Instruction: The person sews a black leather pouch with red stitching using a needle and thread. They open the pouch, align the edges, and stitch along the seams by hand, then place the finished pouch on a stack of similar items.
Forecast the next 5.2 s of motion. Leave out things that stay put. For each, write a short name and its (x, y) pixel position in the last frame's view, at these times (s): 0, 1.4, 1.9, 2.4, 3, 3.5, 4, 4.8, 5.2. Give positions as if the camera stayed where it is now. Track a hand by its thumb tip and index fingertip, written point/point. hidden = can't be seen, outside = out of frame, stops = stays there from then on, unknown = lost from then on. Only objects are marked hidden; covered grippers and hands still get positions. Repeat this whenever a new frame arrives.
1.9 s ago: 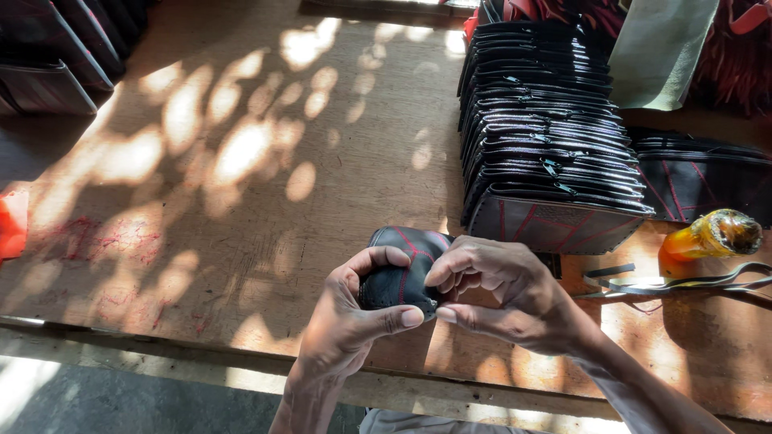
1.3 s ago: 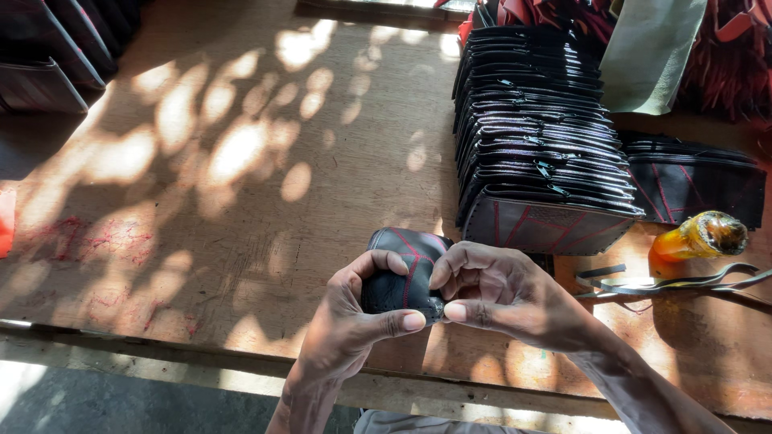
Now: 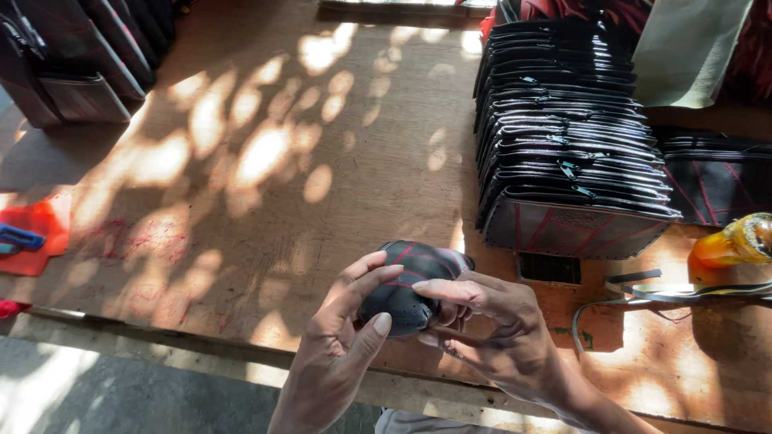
black leather pouch with red stitching: (413, 280) (431, 270) (438, 273) (446, 276) (446, 281) (437, 292) (435, 256) (420, 239) (418, 238)
left hand: (389, 319)/(395, 274) (397, 334)/(393, 298) (417, 344)/(396, 312) (430, 355)/(404, 325) (435, 357)/(411, 329) (425, 369)/(405, 295) (426, 320)/(416, 265) (400, 277)/(402, 240) (400, 270)/(389, 241)
right hand: (425, 343)/(418, 292) (418, 351)/(405, 307) (438, 342)/(425, 319) (445, 352)/(432, 326) (444, 364)/(431, 322) (451, 373)/(428, 335) (445, 314)/(426, 275) (417, 276)/(406, 247) (417, 276)/(408, 254)

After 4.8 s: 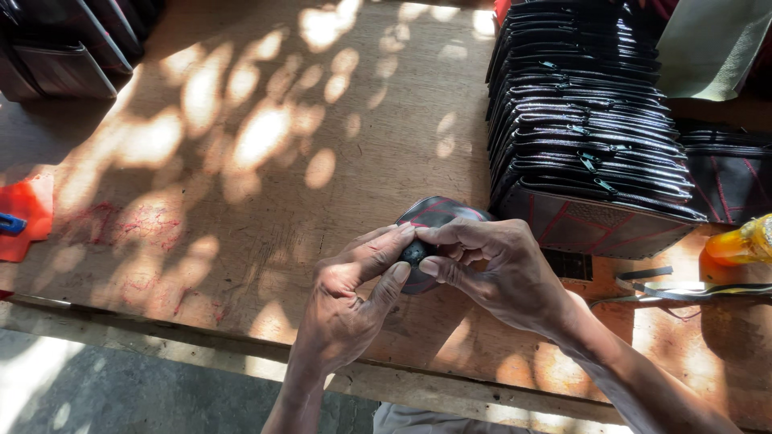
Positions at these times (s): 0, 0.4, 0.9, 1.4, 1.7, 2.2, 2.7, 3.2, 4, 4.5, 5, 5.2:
black leather pouch with red stitching: (432, 231) (429, 232) (432, 253) (445, 267) (433, 283) (428, 281) (421, 276) (421, 270) (417, 265) (427, 290) (434, 326) (449, 310)
left hand: (410, 271)/(412, 232) (408, 264)/(397, 233) (421, 290)/(438, 253) (450, 325)/(452, 278) (425, 309)/(439, 281) (421, 299)/(436, 267) (434, 319)/(429, 280) (419, 309)/(425, 279) (437, 322)/(431, 289) (352, 262)/(409, 259) (349, 264)/(383, 266) (365, 242)/(390, 255)
right hand: (427, 270)/(416, 240) (427, 270)/(417, 246) (466, 299)/(448, 265) (483, 327)/(475, 301) (496, 301)/(458, 285) (462, 310)/(465, 284) (474, 316)/(472, 289) (464, 314)/(460, 288) (472, 316)/(471, 304) (476, 306)/(474, 277) (472, 379)/(474, 308) (551, 352)/(549, 324)

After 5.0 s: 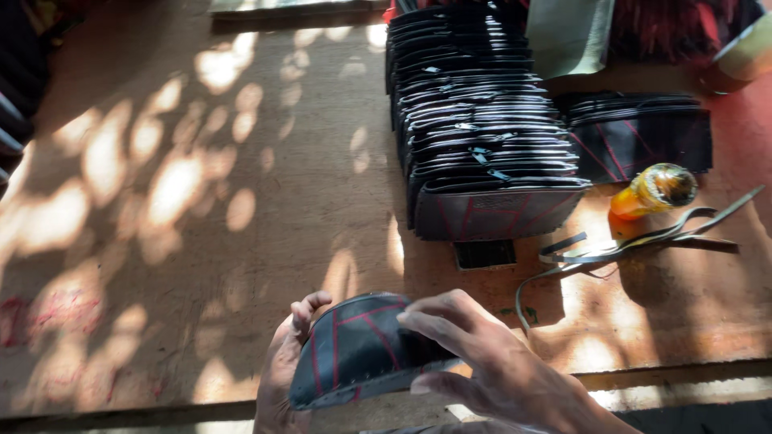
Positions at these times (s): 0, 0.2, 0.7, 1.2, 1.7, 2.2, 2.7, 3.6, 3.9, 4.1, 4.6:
black leather pouch with red stitching: (365, 348) (385, 326) (374, 293) (374, 293) (374, 293) (374, 293) (374, 293) (344, 290) (378, 297) stops
thin black leather strip: hidden hidden hidden hidden outside (766, 279) (718, 310) (588, 321) (527, 345) (484, 333) (449, 301)
bunch of grey-green leather strips: (621, 250) (621, 250) (645, 240) (651, 245) (631, 256) (635, 241) (627, 259) stops
left hand: (289, 300)/(327, 292) (300, 274)/(331, 280) (284, 240)/(293, 238) (567, 293)/(572, 256) (551, 309)/(558, 292) (565, 314)/(567, 260) (392, 318)/(350, 264) (367, 334)/(322, 280) (393, 347)/(373, 293) (397, 339)/(388, 287) (393, 322)/(381, 272)
right hand: (421, 388)/(406, 319) (492, 341)/(482, 315) (558, 274)/(556, 262) (587, 297)/(593, 278) outside outside (689, 304)/(697, 283) (477, 319)/(468, 277) (469, 356)/(460, 334) (444, 348)/(437, 334) (417, 325)/(430, 311)

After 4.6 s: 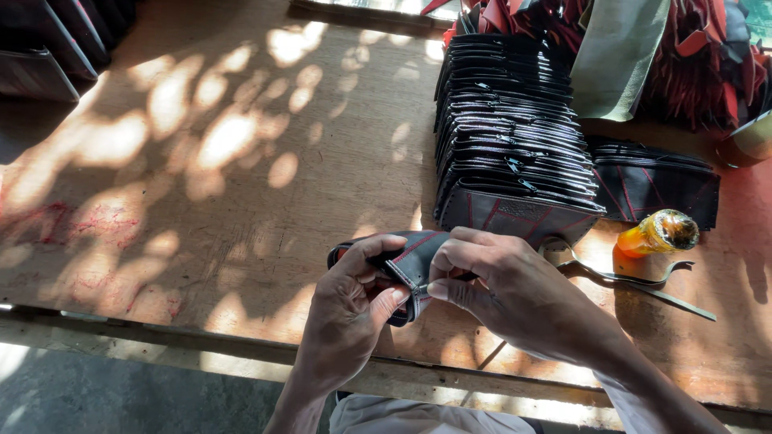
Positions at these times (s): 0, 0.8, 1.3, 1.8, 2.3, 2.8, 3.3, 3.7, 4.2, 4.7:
black leather pouch with red stitching: (401, 268) (379, 262) (399, 258) (412, 256) (419, 257) (424, 257) (422, 256) (416, 262) (422, 259) (415, 262)
thin black leather strip: (464, 280) (419, 226) (441, 235) (435, 267) (438, 266) (444, 264) (462, 266) (446, 278) (495, 284) (476, 252)
left hand: (408, 292)/(406, 246) (366, 269)/(377, 223) (406, 274)/(411, 238) (421, 272)/(431, 234) (431, 269)/(434, 224) (436, 269)/(439, 224) (434, 282)/(433, 234) (433, 282)/(422, 243) (431, 277)/(421, 243) (418, 280)/(405, 246)
right hand: (432, 295)/(445, 286) (393, 218)/(393, 222) (430, 254)/(432, 224) (443, 267)/(453, 260) (444, 265)/(460, 259) (450, 267)/(463, 258) (439, 277)/(451, 268) (437, 304)/(435, 266) (495, 306)/(521, 255) (496, 252)/(488, 245)

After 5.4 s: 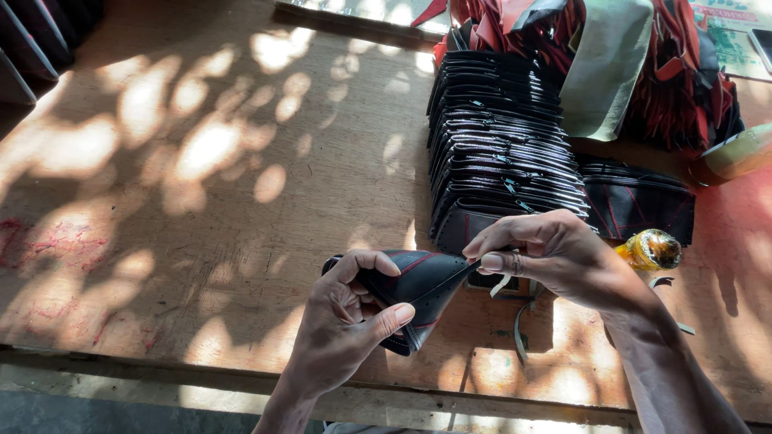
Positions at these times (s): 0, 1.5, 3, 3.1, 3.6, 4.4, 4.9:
black leather pouch with red stitching: (408, 287) (373, 297) (402, 306) (401, 306) (411, 304) (400, 302) (409, 304)
thin black leather strip: (468, 269) (431, 311) (432, 321) (444, 329) (432, 367) (398, 378) (398, 363)
left hand: (410, 312)/(396, 275) (384, 326)/(349, 280) (379, 347)/(377, 299) (388, 368)/(374, 292) (429, 382)/(414, 338) (417, 413)/(396, 327) (397, 406)/(392, 339)
right hand: (487, 264)/(474, 261) (438, 314)/(434, 310) (440, 326)/(437, 315) (426, 343)/(427, 329) (424, 384)/(431, 365) (414, 392)/(390, 364) (407, 389)/(400, 369)

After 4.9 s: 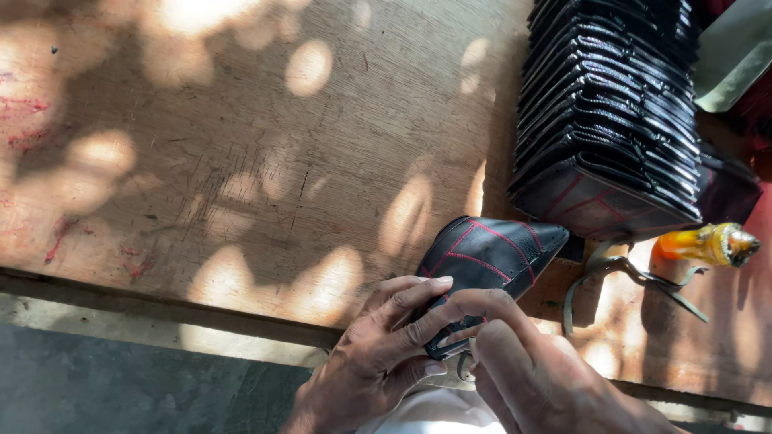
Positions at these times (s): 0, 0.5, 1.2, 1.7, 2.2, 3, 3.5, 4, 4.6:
black leather pouch with red stitching: (480, 268) (485, 270) (486, 270) (489, 271) (491, 269) (486, 276) (480, 276) (480, 278) (493, 302)
thin black leather strip: (463, 334) (462, 332) (493, 320) (499, 314) (499, 313) (537, 289) (532, 287) (525, 283) (545, 279)
left hand: (445, 373)/(465, 309) (428, 355)/(445, 310) (427, 352)/(446, 294) (442, 346)/(461, 295) (453, 328)/(464, 269) (466, 319)/(467, 269) (455, 325)/(478, 311) (458, 321)/(469, 297) (483, 308)/(502, 244)
right hand: (472, 365)/(474, 347) (487, 358)/(487, 345) (489, 334)/(500, 315) (486, 323)/(501, 304) (490, 327)/(499, 311) (514, 300)/(531, 284) (514, 296)/(529, 282) (504, 291)/(525, 278) (518, 286)/(550, 274)

